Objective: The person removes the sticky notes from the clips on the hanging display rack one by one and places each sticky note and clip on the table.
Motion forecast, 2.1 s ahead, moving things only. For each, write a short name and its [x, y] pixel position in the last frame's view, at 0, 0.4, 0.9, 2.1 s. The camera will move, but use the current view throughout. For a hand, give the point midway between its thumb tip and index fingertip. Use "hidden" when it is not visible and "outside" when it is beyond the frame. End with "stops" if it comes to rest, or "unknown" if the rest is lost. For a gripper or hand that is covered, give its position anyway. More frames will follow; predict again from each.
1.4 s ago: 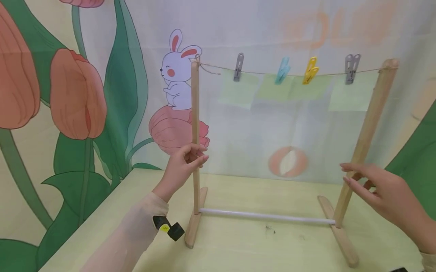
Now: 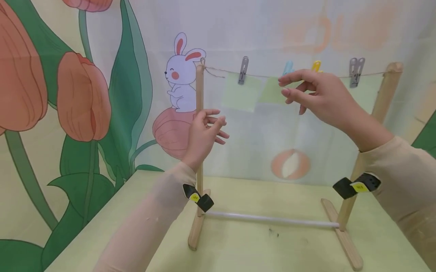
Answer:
left hand: [223, 116] [225, 109] stops
right hand: [275, 92] [252, 72] [241, 66] [244, 59]

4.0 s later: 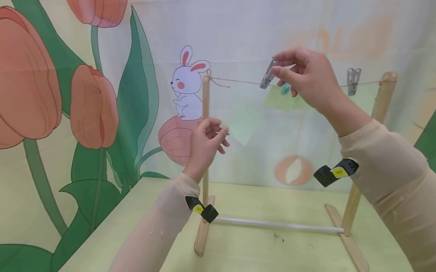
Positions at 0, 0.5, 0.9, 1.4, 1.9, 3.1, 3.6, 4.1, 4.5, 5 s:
gray clothespin: [269, 74] [289, 93] [299, 108] [305, 128] [308, 151] [314, 199] [313, 218] [316, 233] [321, 242] [325, 246]
pale green sticky note: [244, 124] [249, 138] [252, 152] [252, 165] [250, 182] [243, 217] [243, 236] [239, 245] [236, 249] [235, 257]
left hand: [226, 128] [230, 135] [234, 144] [235, 155] [235, 169] [232, 200] [232, 216] [229, 225] [226, 228] [226, 234]
right hand: [268, 72] [281, 86] [289, 100] [293, 121] [295, 145] [300, 189] [299, 207] [303, 221] [307, 230] [310, 239]

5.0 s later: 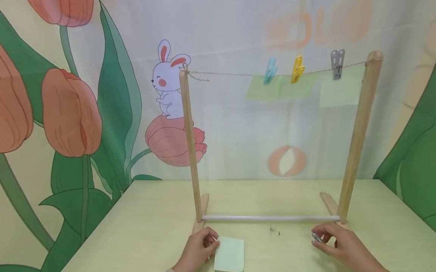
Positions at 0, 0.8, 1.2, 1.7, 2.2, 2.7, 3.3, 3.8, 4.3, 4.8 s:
gray clothespin: [318, 239] [321, 246] [322, 247] [322, 248] [323, 249] [324, 254] stops
left hand: [220, 232] [216, 231] [216, 231] [215, 230] [216, 230] [216, 229] [221, 222] [226, 209] [228, 193] [232, 173]
right hand: [305, 231] [307, 241] [307, 242] [307, 243] [306, 242] [310, 237] [310, 226] [309, 207] [307, 182] [304, 147]

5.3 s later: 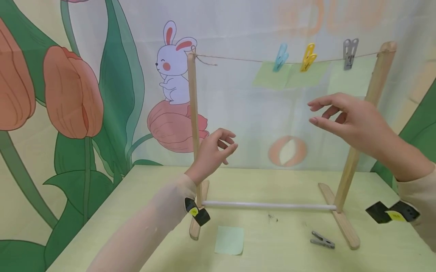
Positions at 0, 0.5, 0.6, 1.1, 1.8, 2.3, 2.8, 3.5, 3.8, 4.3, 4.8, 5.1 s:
light blue clothespin: [281, 57] [281, 57] [281, 57] [281, 57] [281, 59] [280, 60] [283, 56] [287, 49] [286, 48] [290, 47] [294, 64] [297, 69]
light green sticky note: [272, 76] [272, 76] [272, 76] [272, 76] [275, 79] [275, 80] [276, 79] [272, 81] [259, 82] [249, 84] [247, 92] [246, 98]
left hand: [235, 141] [241, 123] [243, 120] [245, 101] [257, 91] [256, 92] [258, 91] [254, 94] [242, 96] [233, 98] [232, 105] [231, 109]
right hand: [302, 116] [293, 89] [290, 85] [282, 65] [276, 58] [275, 58] [280, 55] [286, 50] [286, 49] [290, 49] [295, 61] [298, 67]

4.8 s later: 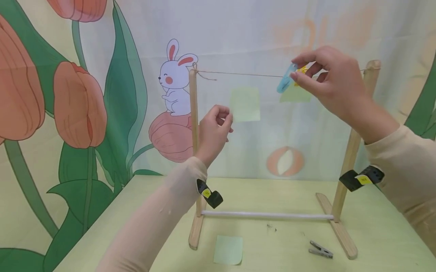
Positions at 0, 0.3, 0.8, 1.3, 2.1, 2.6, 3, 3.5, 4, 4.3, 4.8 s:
light blue clothespin: [287, 79] [290, 84] [295, 99] [299, 118] [303, 145] [308, 165] [309, 186] [306, 208] [303, 228] [304, 239] [305, 249]
light green sticky note: [245, 104] [244, 109] [246, 122] [243, 137] [242, 159] [238, 176] [236, 190] [236, 209] [236, 230] [237, 240] [235, 249]
left hand: [231, 116] [230, 120] [229, 126] [227, 138] [226, 157] [223, 171] [222, 182] [223, 196] [224, 214] [225, 222] [224, 230]
right hand: [287, 76] [290, 82] [292, 96] [295, 114] [297, 142] [300, 159] [298, 175] [294, 196] [291, 213] [290, 223] [291, 232]

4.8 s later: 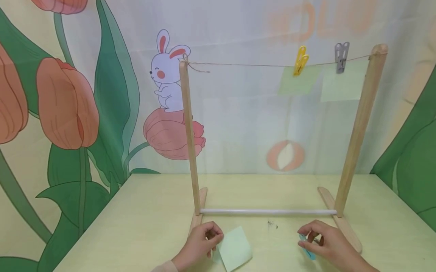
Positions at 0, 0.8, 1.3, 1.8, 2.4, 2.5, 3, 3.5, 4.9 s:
light blue clothespin: [307, 247] [307, 247] [309, 248] [309, 250] [309, 249] [308, 249] [309, 248] [312, 256] [312, 256]
left hand: [223, 229] [221, 231] [220, 232] [220, 233] [219, 232] [219, 232] [219, 229] [220, 224] [236, 172]
right hand: [292, 230] [292, 239] [293, 243] [293, 245] [293, 242] [292, 242] [292, 241] [296, 231] [301, 172]

